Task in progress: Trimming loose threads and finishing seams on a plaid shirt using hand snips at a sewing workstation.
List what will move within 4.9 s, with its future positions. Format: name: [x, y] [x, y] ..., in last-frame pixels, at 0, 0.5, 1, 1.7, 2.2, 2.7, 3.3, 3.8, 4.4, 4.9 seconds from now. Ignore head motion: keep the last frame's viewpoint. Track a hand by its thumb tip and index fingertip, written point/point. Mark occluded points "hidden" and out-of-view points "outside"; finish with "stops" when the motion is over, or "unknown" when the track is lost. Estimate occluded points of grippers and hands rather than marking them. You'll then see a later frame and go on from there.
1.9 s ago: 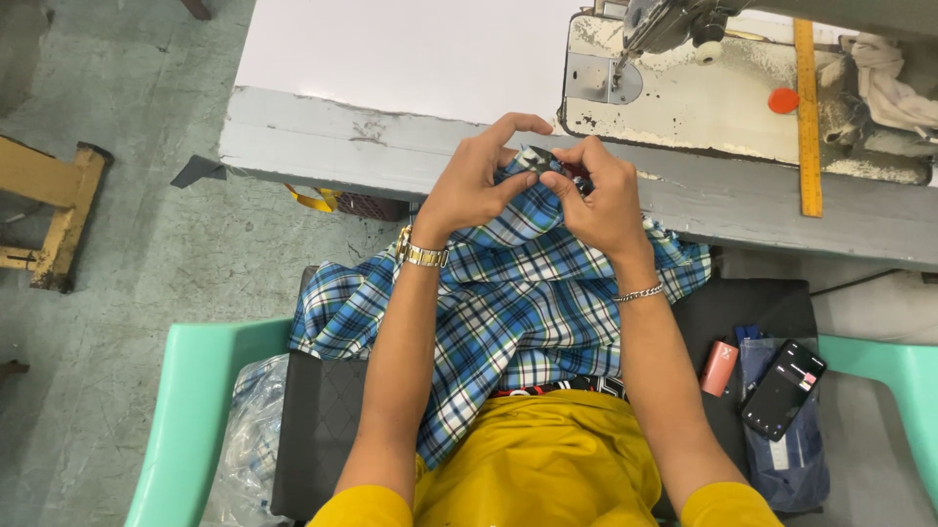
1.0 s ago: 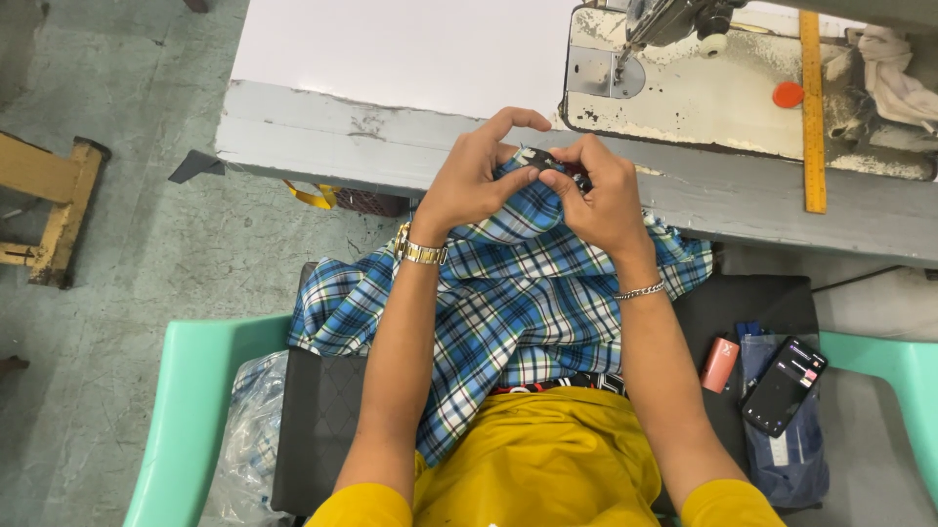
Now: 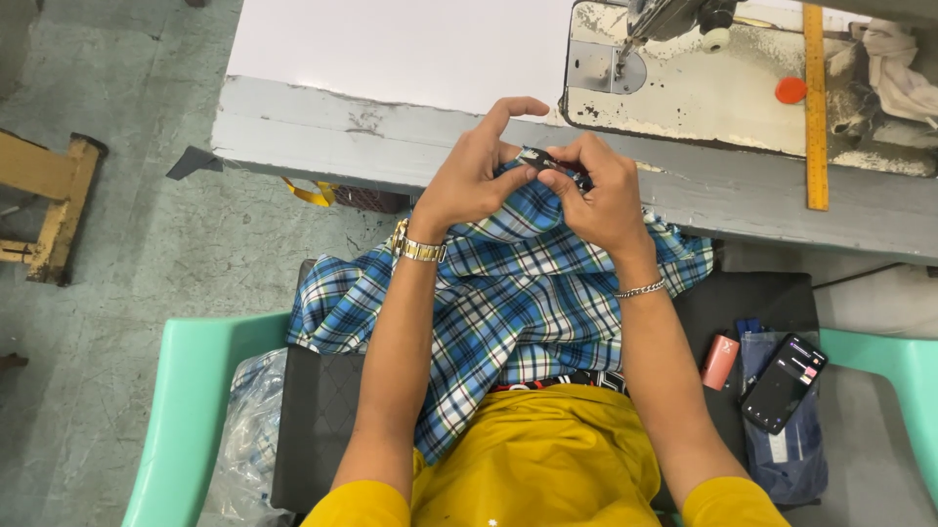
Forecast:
blue plaid shirt: [498, 296] [498, 296] [498, 297] [497, 299] [497, 299] [503, 301] [488, 348] [510, 358] [501, 362] [508, 373]
dark red thread snips: [557, 165] [559, 167] [560, 171] [560, 174] [560, 175] [704, 177] [615, 303] [618, 367] [555, 523] [741, 518]
left hand: [533, 172]/[546, 108] [535, 176]/[545, 112] [535, 181]/[549, 114] [536, 184]/[554, 121] [535, 184]/[552, 122] [469, 187]/[496, 165] [467, 311]/[510, 340] [482, 347]/[518, 374] [581, 327]/[702, 363] [590, 309]/[578, 288]
right hand: [537, 171]/[555, 162] [540, 172]/[557, 164] [537, 175]/[555, 166] [536, 179]/[554, 169] [536, 179]/[551, 168] [682, 158]/[658, 198] [560, 309]/[575, 269] [572, 350]/[579, 319] [528, 521]/[551, 521] outside/[710, 518]

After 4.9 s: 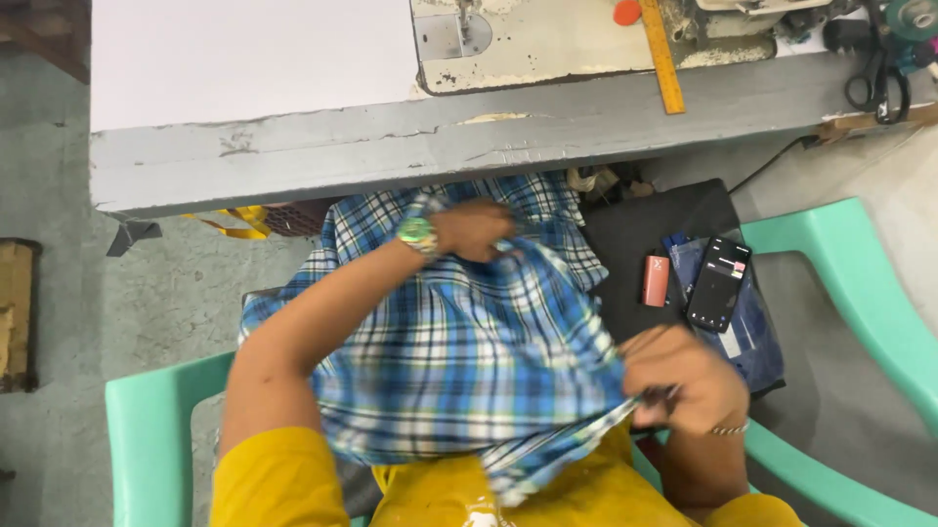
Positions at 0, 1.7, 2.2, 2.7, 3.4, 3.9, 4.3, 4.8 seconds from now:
blue plaid shirt: [447, 337] [507, 191] [388, 305] [353, 294] [385, 223] [381, 222] [383, 227] [389, 229]
dark red thread snips: [655, 397] hidden [700, 143] [756, 135] [619, 67] [459, 99] [439, 111] [594, 136]
left hand: [521, 260]/[509, 245] [741, 350]/[656, 249] [194, 357]/[185, 305] [10, 314]/[73, 277] [168, 149]/[200, 137] [227, 164]/[251, 161] [219, 169]/[252, 175] [199, 160]/[238, 167]

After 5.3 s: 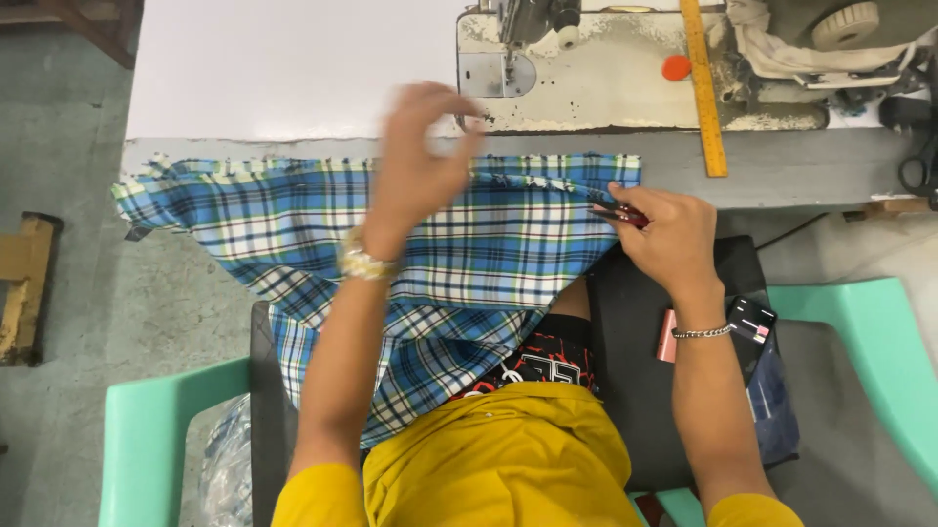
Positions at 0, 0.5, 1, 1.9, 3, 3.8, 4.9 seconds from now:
blue plaid shirt: [410, 271] [387, 270] [381, 270] stops
dark red thread snips: [621, 215] [637, 228] [674, 160] [651, 160] stops
left hand: [472, 123]/[477, 117] [627, 163]/[621, 165] [636, 165]/[632, 169] [627, 163]/[628, 169] stops
right hand: [622, 212]/[613, 192] [617, 228]/[617, 206] [645, 172]/[654, 159] [636, 169]/[651, 150] [638, 166]/[647, 152] stops

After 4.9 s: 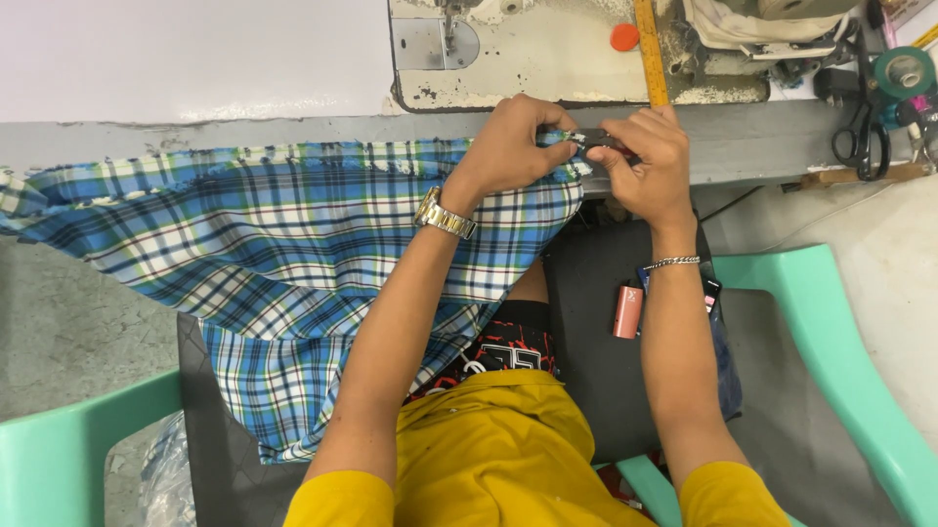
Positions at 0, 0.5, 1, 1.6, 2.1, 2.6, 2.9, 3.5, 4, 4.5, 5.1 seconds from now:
left hand: [574, 145]/[577, 150] [577, 148]/[565, 157] [579, 151]/[562, 160] [579, 150]/[561, 155] [579, 152]/[559, 156] [562, 153]/[550, 162] [563, 156]/[535, 157] [551, 147]/[544, 155] [542, 145]/[555, 146] [550, 151]/[549, 158] [548, 153]/[547, 156]
right hand: [585, 150]/[599, 135] [585, 150]/[598, 140] [583, 153]/[596, 142] [584, 151]/[597, 145] [582, 155]/[592, 145] [580, 161]/[591, 141] [579, 160]/[590, 143] [573, 157]/[583, 138] [559, 148]/[570, 123] [566, 146]/[581, 136] [561, 150]/[575, 136]

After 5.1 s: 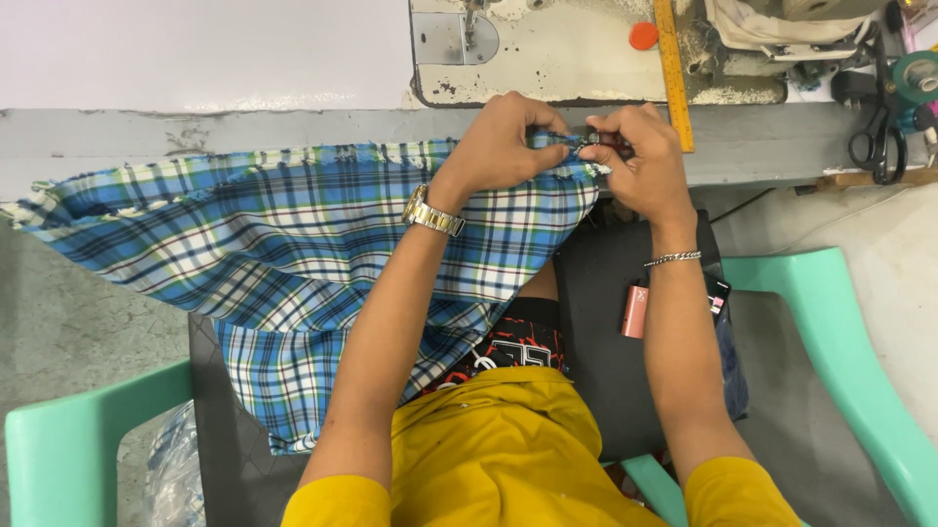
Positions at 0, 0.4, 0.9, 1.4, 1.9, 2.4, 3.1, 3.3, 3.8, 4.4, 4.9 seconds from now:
dark red thread snips: [602, 139] [603, 140] [599, 141] [599, 140] [595, 139] [588, 138] [588, 138] [583, 139] [588, 136] [581, 137] [575, 137]
left hand: [569, 149]/[568, 152] [571, 149]/[564, 155] [569, 151]/[547, 160] [569, 151]/[554, 152] [570, 151]/[554, 154] [564, 149]/[544, 156] [564, 151]/[543, 158] [560, 152]/[541, 158] [550, 151]/[545, 147] [545, 156]/[552, 146] [542, 151]/[550, 140]
right hand: [580, 146]/[595, 133] [579, 147]/[596, 135] [577, 147]/[596, 140] [578, 146]/[592, 133] [577, 146]/[591, 131] [571, 142]/[589, 136] [569, 145]/[585, 134] [567, 144]/[584, 136] [569, 146]/[586, 137] [561, 154]/[581, 135] [554, 151]/[574, 137]

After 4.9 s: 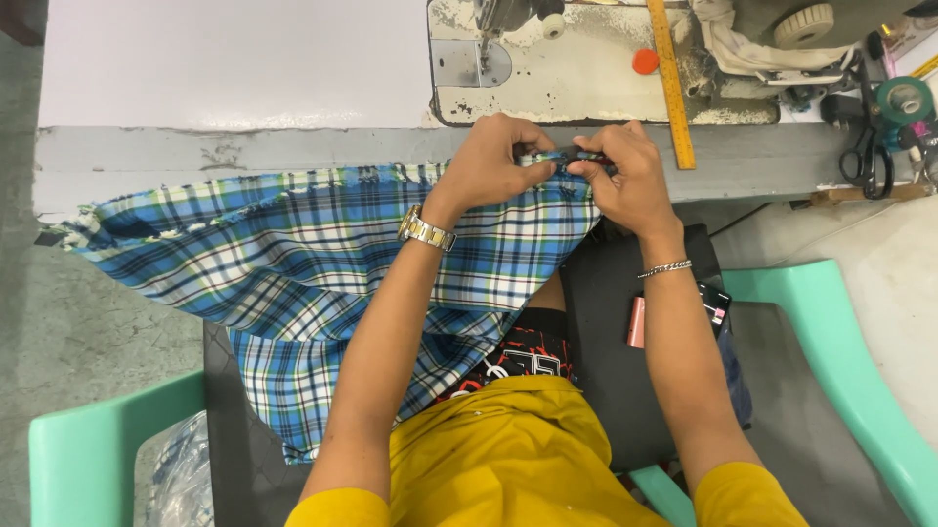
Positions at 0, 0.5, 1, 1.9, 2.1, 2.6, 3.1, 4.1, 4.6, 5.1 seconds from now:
left hand: [553, 168]/[560, 158] [551, 168]/[559, 159] [548, 167]/[555, 156] [552, 166]/[552, 154] [552, 167]/[548, 158] [553, 171]/[547, 162] [552, 172]/[544, 163] [531, 175]/[547, 159] [536, 175]/[543, 165] [538, 174]/[538, 169]

